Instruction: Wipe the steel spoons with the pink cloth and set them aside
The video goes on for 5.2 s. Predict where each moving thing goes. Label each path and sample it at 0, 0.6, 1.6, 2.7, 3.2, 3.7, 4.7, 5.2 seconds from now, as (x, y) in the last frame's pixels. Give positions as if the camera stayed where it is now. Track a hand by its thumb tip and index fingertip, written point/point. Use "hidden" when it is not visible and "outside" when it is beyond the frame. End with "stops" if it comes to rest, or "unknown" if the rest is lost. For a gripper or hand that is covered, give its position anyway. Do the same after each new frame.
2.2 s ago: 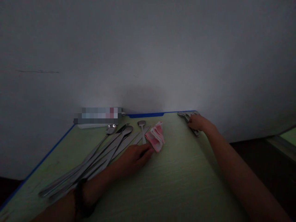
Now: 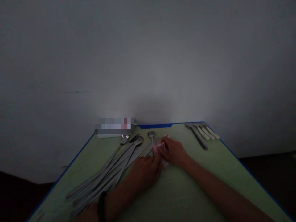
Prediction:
pink and white cloth: (161, 150) (169, 132) (169, 135) (175, 129) (174, 129) (175, 132) (175, 131) (174, 135)
long steel spoon: (127, 162) (127, 162) (127, 162) (127, 162) (127, 162) (120, 166) (149, 155) (159, 156)
left hand: (159, 165)/(160, 162) (158, 161)/(158, 154) (151, 161)/(154, 156) (153, 157)/(157, 153) (154, 160)/(154, 156) (130, 157)/(125, 160) (153, 148)/(154, 156) (159, 154)/(162, 153)
right hand: (159, 149)/(161, 144) (177, 134)/(179, 127) (174, 135)/(173, 133) (180, 130)/(181, 127) (179, 130)/(179, 127) (177, 131)/(177, 130) (178, 131)/(178, 128) (178, 132)/(176, 132)

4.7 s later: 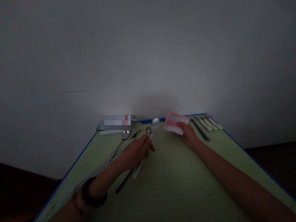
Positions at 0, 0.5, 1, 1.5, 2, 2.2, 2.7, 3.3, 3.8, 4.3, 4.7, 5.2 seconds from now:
pink and white cloth: (175, 123) (173, 127) (168, 128) (168, 133) (169, 133) (170, 133) (175, 126) (175, 126) (173, 128) (177, 125) (174, 128) (181, 125)
long steel spoon: (147, 146) (158, 147) (158, 145) (160, 149) (160, 150) (160, 150) (164, 146) (165, 146) (165, 146) (165, 145) (162, 143) (166, 141)
left hand: (152, 140)/(153, 149) (159, 147)/(162, 146) (161, 146)/(164, 147) (162, 150)/(166, 152) (162, 150)/(166, 151) (163, 151)/(166, 152) (164, 152)/(166, 148) (164, 153)/(167, 147) (165, 154)/(167, 149) (165, 154)/(167, 148) (161, 149)/(163, 146) (162, 149)/(166, 147)
right hand: (178, 123)/(178, 121) (177, 124)/(176, 124) (175, 125)/(171, 123) (170, 134)/(168, 129) (170, 133)/(167, 128) (169, 131)/(167, 128) (178, 119)/(174, 122) (179, 119)/(176, 120) (173, 127)/(170, 124) (180, 119)/(177, 118) (176, 125)/(173, 123) (186, 115)/(181, 117)

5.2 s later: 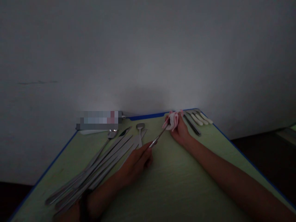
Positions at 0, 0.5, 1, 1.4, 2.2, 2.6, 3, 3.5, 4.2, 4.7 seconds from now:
pink and white cloth: (173, 121) (164, 127) (170, 121) (170, 121) (170, 122) (160, 131) (171, 120) (165, 118) (163, 122) (167, 120)
left hand: (152, 149)/(157, 145) (152, 148)/(156, 143) (154, 151)/(158, 145) (154, 153)/(159, 148) (155, 154)/(159, 148) (154, 150)/(159, 143) (154, 153)/(158, 147) (149, 146)/(150, 154) (153, 149)/(148, 160) (154, 150)/(151, 161)
right hand: (178, 111)/(172, 113) (163, 121)/(162, 128) (176, 112)/(172, 114) (171, 115)/(169, 117) (168, 117)/(165, 119) (158, 125)/(154, 128) (170, 115)/(168, 118) (167, 118)/(166, 117) (162, 124)/(164, 117) (172, 114)/(167, 119)

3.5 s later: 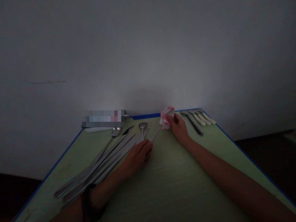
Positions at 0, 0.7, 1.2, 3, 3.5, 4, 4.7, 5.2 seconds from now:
pink and white cloth: (167, 118) (165, 122) (169, 120) (154, 121) (155, 124) (156, 130) (163, 122) (163, 122)
long steel spoon: (154, 137) (155, 141) (159, 139) (150, 132) (152, 134) (153, 135) stops
left hand: (151, 144)/(152, 152) (155, 147)/(150, 158) (156, 149)/(153, 160) (147, 139)/(146, 153) unknown
right hand: (169, 117)/(168, 117) (164, 124)/(166, 117) (174, 114)/(169, 119) (166, 120)/(159, 124) (160, 125)/(159, 124) (160, 128)/(159, 128) (167, 120)/(165, 119) (172, 118)/(169, 117)

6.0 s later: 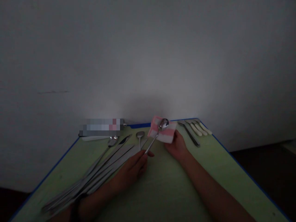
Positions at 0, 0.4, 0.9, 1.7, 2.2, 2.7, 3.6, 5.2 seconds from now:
pink and white cloth: (162, 130) (161, 132) (163, 135) (165, 133) (163, 135) (163, 135) (164, 134) (169, 132)
long steel spoon: (151, 144) (152, 146) (154, 154) (156, 151) (159, 153) (160, 154) (159, 149) (161, 157)
left hand: (147, 156)/(152, 157) (149, 158)/(154, 163) (152, 165)/(155, 167) (153, 166)/(156, 151) (156, 182)/(166, 170) (157, 183)/(167, 168) (151, 175)/(162, 166) (153, 187)/(162, 189)
right hand: (169, 128)/(167, 126) (169, 124)/(165, 124) (164, 131)/(165, 135) (169, 126)/(168, 128) (164, 129)/(163, 132) (164, 128)/(161, 130) (167, 126)/(162, 128) (176, 124)/(171, 126)

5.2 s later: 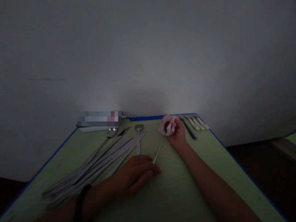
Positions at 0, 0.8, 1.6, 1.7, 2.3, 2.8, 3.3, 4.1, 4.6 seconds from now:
pink and white cloth: (168, 125) (161, 130) (159, 134) (158, 134) (166, 126) (154, 135) (165, 128) (164, 131) (163, 130)
long steel spoon: (160, 148) (152, 147) (150, 152) (150, 152) (157, 149) (151, 145) (155, 149) (156, 153) (156, 152)
left hand: (152, 175)/(161, 177) (152, 155)/(154, 158) (153, 163)/(156, 168) (153, 163)/(157, 167) (154, 166)/(161, 171) (151, 162)/(156, 166) (151, 176)/(153, 184) (154, 179)/(156, 186) (154, 179)/(156, 186)
right hand: (176, 118)/(170, 120) (160, 127)/(160, 125) (157, 130)/(156, 131) (156, 131)/(157, 132) (169, 119)/(165, 120) (155, 127)/(152, 130) (166, 124)/(163, 121) (162, 127)/(161, 126) (161, 126)/(160, 126)

